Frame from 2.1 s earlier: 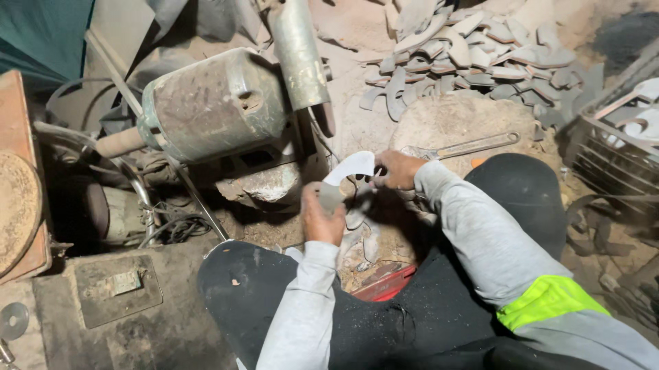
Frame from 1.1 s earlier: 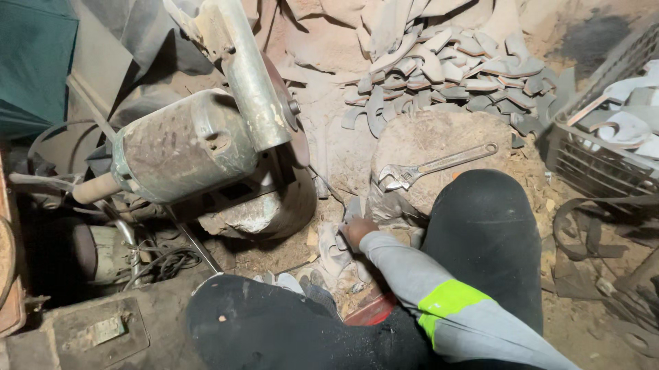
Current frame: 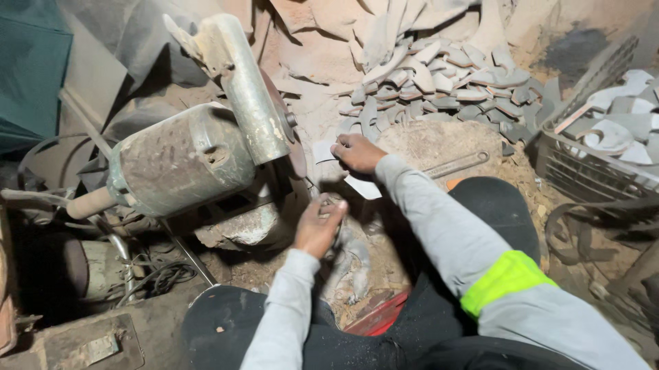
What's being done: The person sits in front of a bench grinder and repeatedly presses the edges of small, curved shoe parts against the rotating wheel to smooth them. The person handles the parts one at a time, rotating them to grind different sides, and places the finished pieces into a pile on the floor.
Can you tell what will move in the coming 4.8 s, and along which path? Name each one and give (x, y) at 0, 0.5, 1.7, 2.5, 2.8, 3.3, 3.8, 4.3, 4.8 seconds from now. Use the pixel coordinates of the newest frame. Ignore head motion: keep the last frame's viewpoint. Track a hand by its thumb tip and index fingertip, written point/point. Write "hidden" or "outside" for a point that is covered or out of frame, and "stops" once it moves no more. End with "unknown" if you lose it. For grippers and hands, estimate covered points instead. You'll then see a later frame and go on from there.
curved grey shoe part with orange-striped edge: (345, 168) (335, 161) (330, 164) (342, 171) (329, 165) (334, 169) (325, 152) (327, 127) (312, 144)
left hand: (346, 200)/(331, 189) (359, 188)/(370, 194) (363, 189)/(370, 197) (361, 196)/(363, 203) (364, 189)/(370, 195) (373, 196)/(366, 188) (379, 159)/(378, 144) (352, 117)/(373, 100) (353, 170)/(347, 179)
right hand: (323, 143)/(331, 150) (320, 146)/(325, 149) (320, 146)/(327, 151) (327, 151)/(332, 157) (317, 147)/(323, 146) (328, 166)/(336, 149) (325, 156)/(337, 157) (317, 147)/(327, 143) (318, 150)/(326, 147)

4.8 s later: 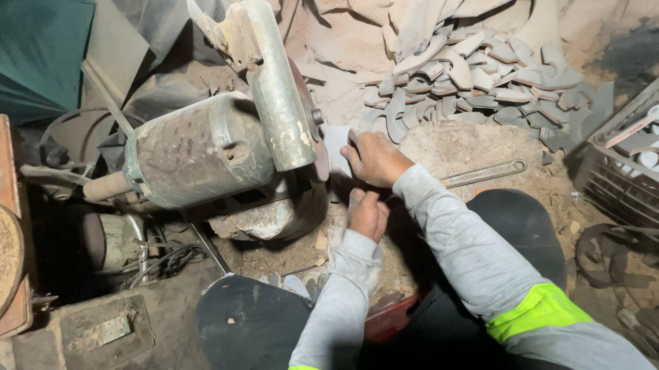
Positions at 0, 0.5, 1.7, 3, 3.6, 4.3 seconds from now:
curved grey shoe part with orange-striped edge: (340, 147) (338, 143) (364, 169) (348, 169) (355, 180) (351, 166)
left hand: (378, 172)/(371, 181) (356, 173)/(357, 177) (385, 203)/(382, 195) (359, 195)/(371, 201) (370, 211)/(378, 215) (411, 191)/(414, 200)
right hand: (343, 149)/(352, 146) (333, 131)/(342, 131) (363, 159)/(373, 167) (339, 148)/(341, 146) (344, 161)/(351, 158) (347, 160)/(347, 148)

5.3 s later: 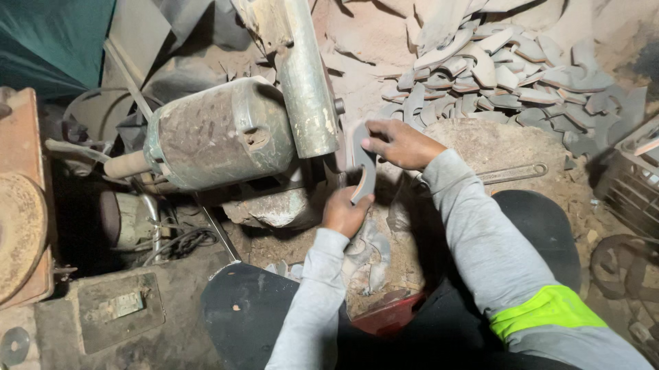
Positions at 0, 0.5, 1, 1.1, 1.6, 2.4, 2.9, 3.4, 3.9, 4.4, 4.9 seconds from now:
curved grey shoe part with orange-striped edge: (366, 164) (375, 166) (365, 168) (364, 167) (361, 158) (366, 172) (361, 153) (368, 179) (367, 178) (366, 179) (392, 189)
left hand: (370, 194)/(368, 191) (395, 203)/(372, 182) (392, 187)/(400, 183) (391, 186)/(400, 182) (386, 176)/(396, 174) (395, 190)/(406, 189) (385, 168)/(396, 166) (400, 202)/(409, 196) (375, 216)/(374, 207) (378, 219)/(379, 215) (361, 198)/(352, 184)
right hand: (362, 142)/(366, 127) (371, 145)/(383, 144) (359, 143)/(368, 142) (357, 141)/(365, 138) (354, 129)/(365, 128) (357, 145)/(365, 144) (351, 122)/(365, 122) (358, 157)/(367, 152) (381, 173)/(379, 170) (384, 162)/(390, 148) (391, 188)/(395, 182)

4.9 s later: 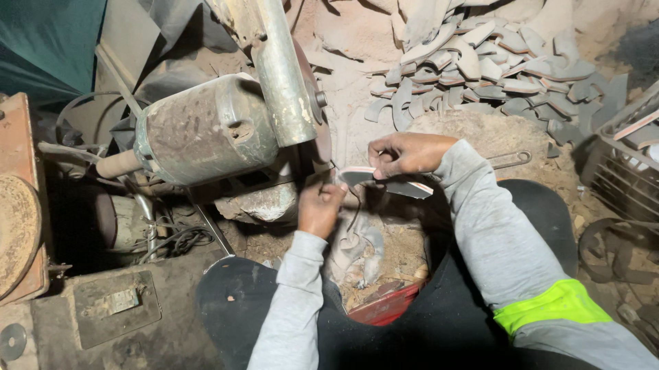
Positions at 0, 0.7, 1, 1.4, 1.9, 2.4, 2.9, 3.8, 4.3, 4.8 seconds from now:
curved grey shoe part with orange-striped edge: (379, 180) (340, 137) (336, 132) (335, 135) (335, 135) (337, 150) (356, 175) (345, 155) (352, 178) (339, 140)
left hand: (350, 191)/(341, 177) (350, 172)/(349, 169) (345, 169)/(342, 161) (344, 168)/(344, 162) (342, 169)/(343, 164) (348, 187)/(344, 170) (355, 207)/(338, 180) (353, 194)/(340, 166) (352, 206)/(335, 177) (349, 180)/(344, 168)
right hand: (377, 178)/(380, 173) (345, 151)/(349, 140) (342, 148)/(345, 138) (341, 148)/(345, 138) (339, 149)/(345, 138) (341, 166)/(346, 155) (371, 184)/(365, 171) (350, 166)/(349, 148) (364, 186)/(350, 170) (343, 156)/(342, 135)

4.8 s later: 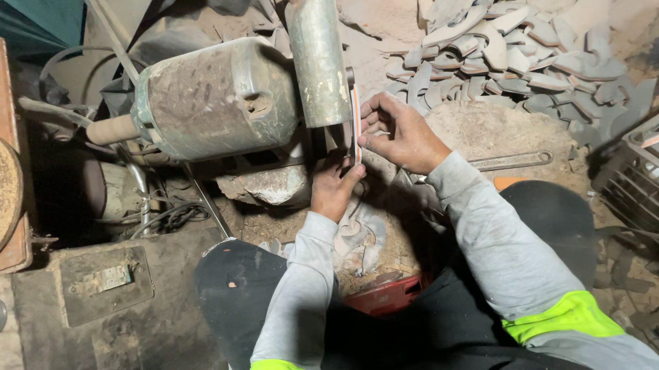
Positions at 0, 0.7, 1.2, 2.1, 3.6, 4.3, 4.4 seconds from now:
curved grey shoe part with orange-striped edge: (356, 125) (365, 174) (374, 161) (356, 136) (358, 152) (359, 134) (356, 143)
left hand: (361, 169)/(356, 155) (373, 203)/(355, 173) (375, 202)/(361, 173) (370, 171)/(365, 145) (368, 185)/(367, 163) (370, 177)/(366, 149) (368, 175)/(368, 151)
right hand: (362, 143)/(362, 121) (381, 185)/(369, 160) (386, 165)/(371, 127) (362, 142)/(363, 127) (361, 153)/(363, 138) (361, 138)/(367, 121) (358, 137)/(363, 121)

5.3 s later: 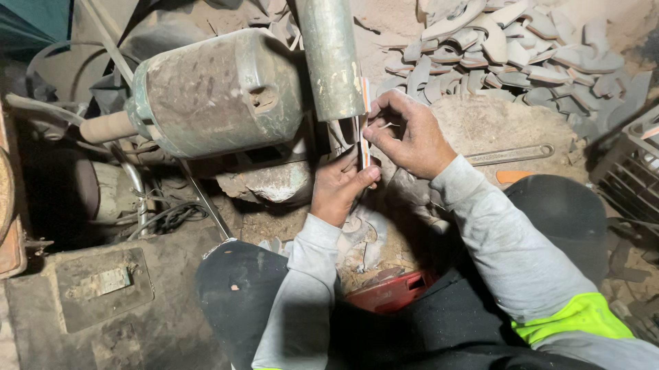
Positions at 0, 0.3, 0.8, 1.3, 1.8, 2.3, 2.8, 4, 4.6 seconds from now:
curved grey shoe part with orange-striped edge: (364, 125) (362, 140) (362, 153) (362, 152) (364, 168) (369, 165) (356, 176) hidden hidden
curved grey shoe part: hidden hidden hidden hidden hidden hidden hidden (369, 223) (388, 166)
left hand: (374, 171)/(374, 146) (371, 167)/(375, 152) (375, 194)/(378, 184) (373, 189)/(375, 170) (357, 198)/(337, 179) (382, 206)/(366, 167) (357, 212)/(336, 174) (200, 330)/(186, 323) (388, 210)/(378, 187)
right hand: (369, 133)/(374, 117) (365, 130)/(370, 114) (367, 159)/(370, 148) (367, 151)/(373, 142) (386, 183)/(377, 157) (373, 167)/(375, 146) (391, 171)/(382, 162) (370, 217)/(372, 204) (370, 147)/(380, 108)

